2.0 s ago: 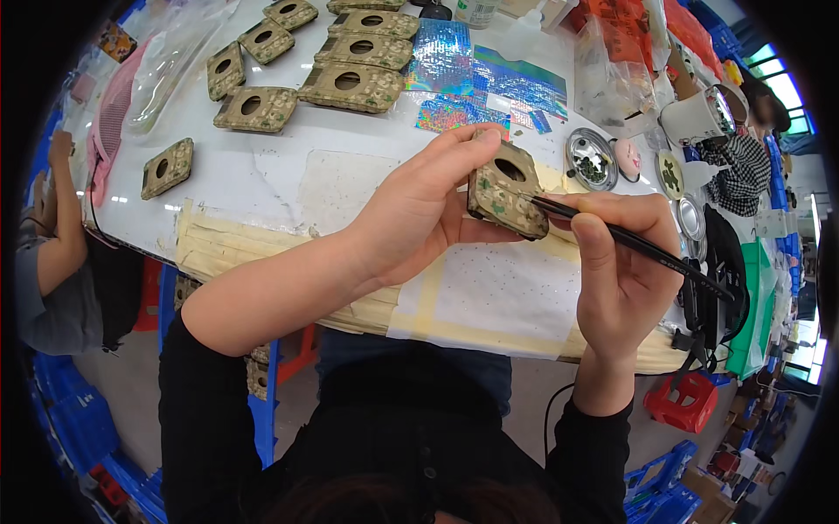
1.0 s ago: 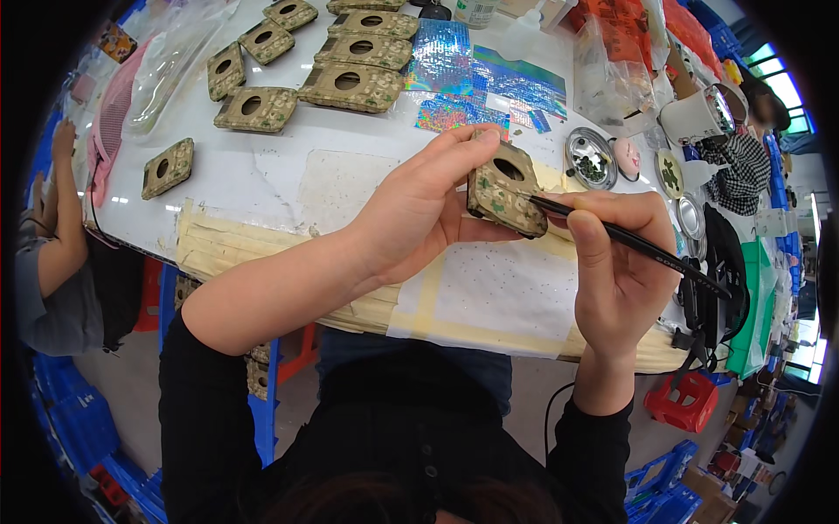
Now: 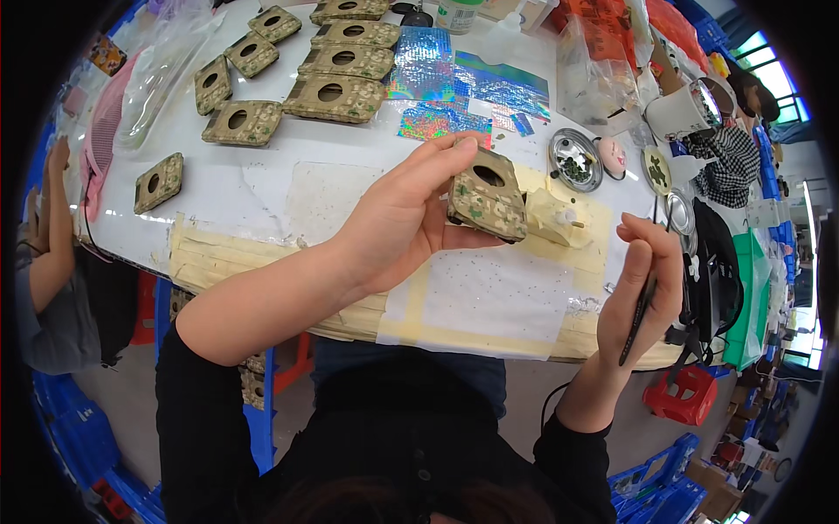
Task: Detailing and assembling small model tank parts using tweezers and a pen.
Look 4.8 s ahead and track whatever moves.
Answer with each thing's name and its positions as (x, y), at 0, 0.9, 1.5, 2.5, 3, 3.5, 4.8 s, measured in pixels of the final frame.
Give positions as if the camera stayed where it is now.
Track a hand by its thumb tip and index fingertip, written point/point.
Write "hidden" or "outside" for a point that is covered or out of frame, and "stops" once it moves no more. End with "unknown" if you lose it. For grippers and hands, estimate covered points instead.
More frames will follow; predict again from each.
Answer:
camouflage model tank hull: (488, 195) (488, 200) (490, 205) (488, 200) (474, 192) (465, 184) hidden
black tweezers: (648, 286) (630, 282) (611, 265) (618, 266) (636, 302) (623, 288) (623, 287)
thin glue applicator stick: (577, 224) (587, 225) (561, 216) (589, 216) (578, 221) stops
right hand: (627, 233)/(626, 225) (589, 228)/(599, 224) (581, 213)/(580, 213) (603, 215)/(615, 221) (617, 274)/(634, 247) (595, 279)/(596, 279) (600, 274)/(594, 279)

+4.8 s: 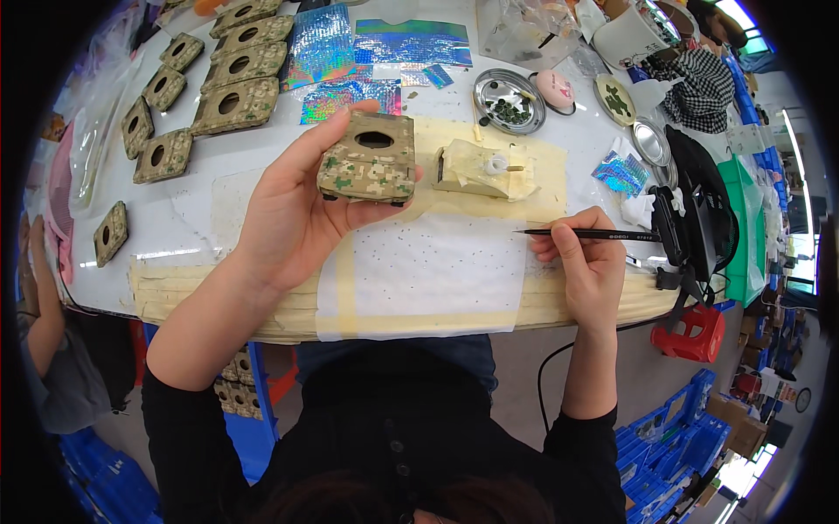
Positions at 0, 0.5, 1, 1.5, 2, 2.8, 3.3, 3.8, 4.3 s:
black tweezers: (590, 234) (625, 229) (559, 169) (546, 167) (547, 177) (543, 179) stops
right hand: (559, 225)/(555, 230) (599, 214)/(593, 218) (493, 158)/(495, 155) (473, 162)/(479, 154) (472, 169)/(478, 161) (461, 175)/(470, 157) stops

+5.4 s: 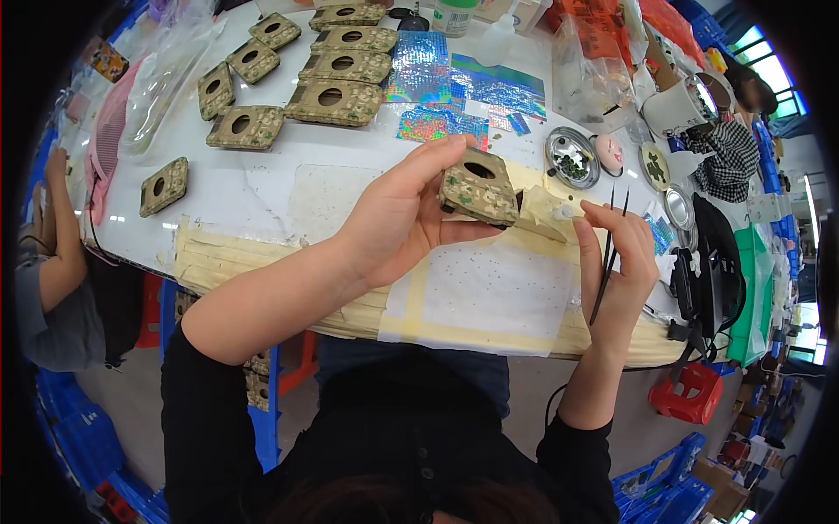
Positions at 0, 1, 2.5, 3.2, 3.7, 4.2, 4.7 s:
camouflage model tank hull: hidden (480, 199) (464, 175) (466, 169) (468, 173) (469, 175) hidden
black tweezers: (608, 259) (608, 253) (598, 249) (558, 301) (553, 295) stops
thin glue applicator stick: (575, 217) (557, 209) (572, 205) (575, 218) stops
right hand: (583, 224)/(594, 213) (574, 205)/(570, 200) (580, 212)/(594, 202) (522, 293)/(529, 278) (515, 282)/(523, 278) stops

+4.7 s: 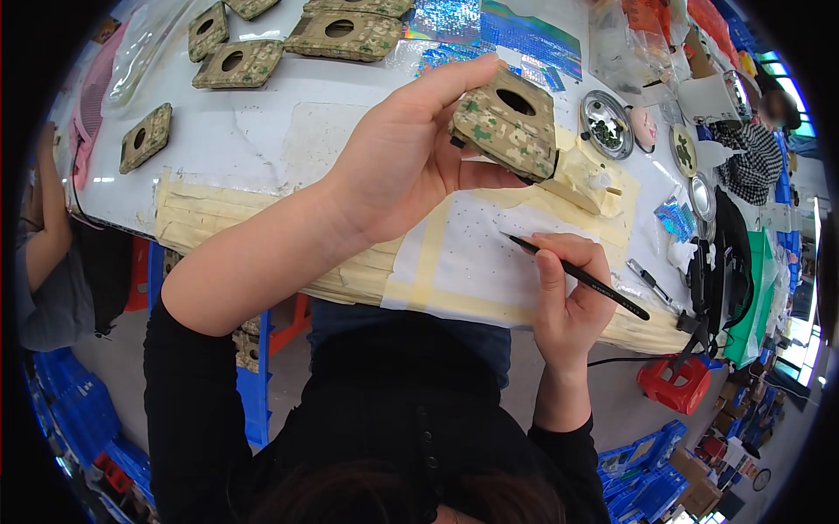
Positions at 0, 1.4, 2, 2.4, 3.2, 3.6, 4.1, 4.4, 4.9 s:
camouflage model tank hull: hidden (507, 127) (509, 127) (508, 128) (512, 151) stops
black tweezers: (575, 272) (579, 270) (577, 270) (578, 273) (696, 223) (685, 221) stops
right hand: (537, 253)/(545, 249) (540, 250)/(548, 248) (539, 250)/(546, 249) (537, 254)/(542, 251) (629, 202)/(634, 186) (612, 203)/(619, 183) stops

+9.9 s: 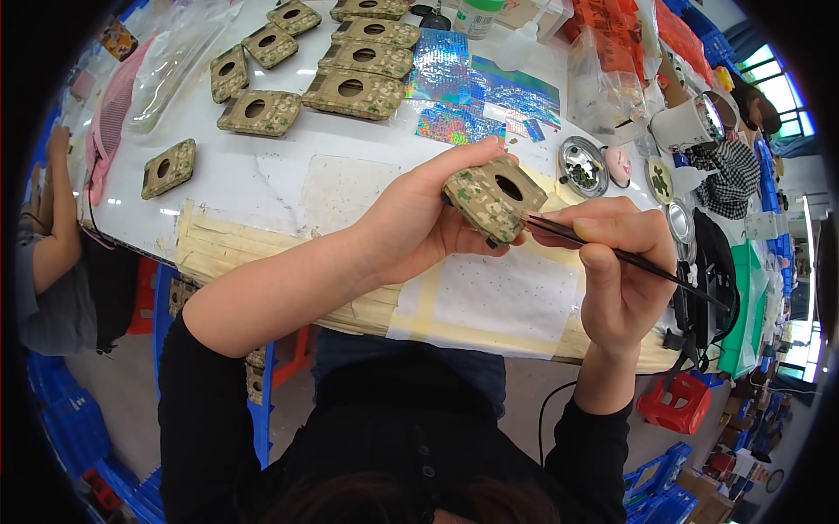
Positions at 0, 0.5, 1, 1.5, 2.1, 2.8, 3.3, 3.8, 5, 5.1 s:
right hand: (565, 249)/(578, 228) (565, 246)/(579, 228) (566, 246)/(579, 230) (567, 246)/(578, 227) (582, 243)/(581, 226) stops

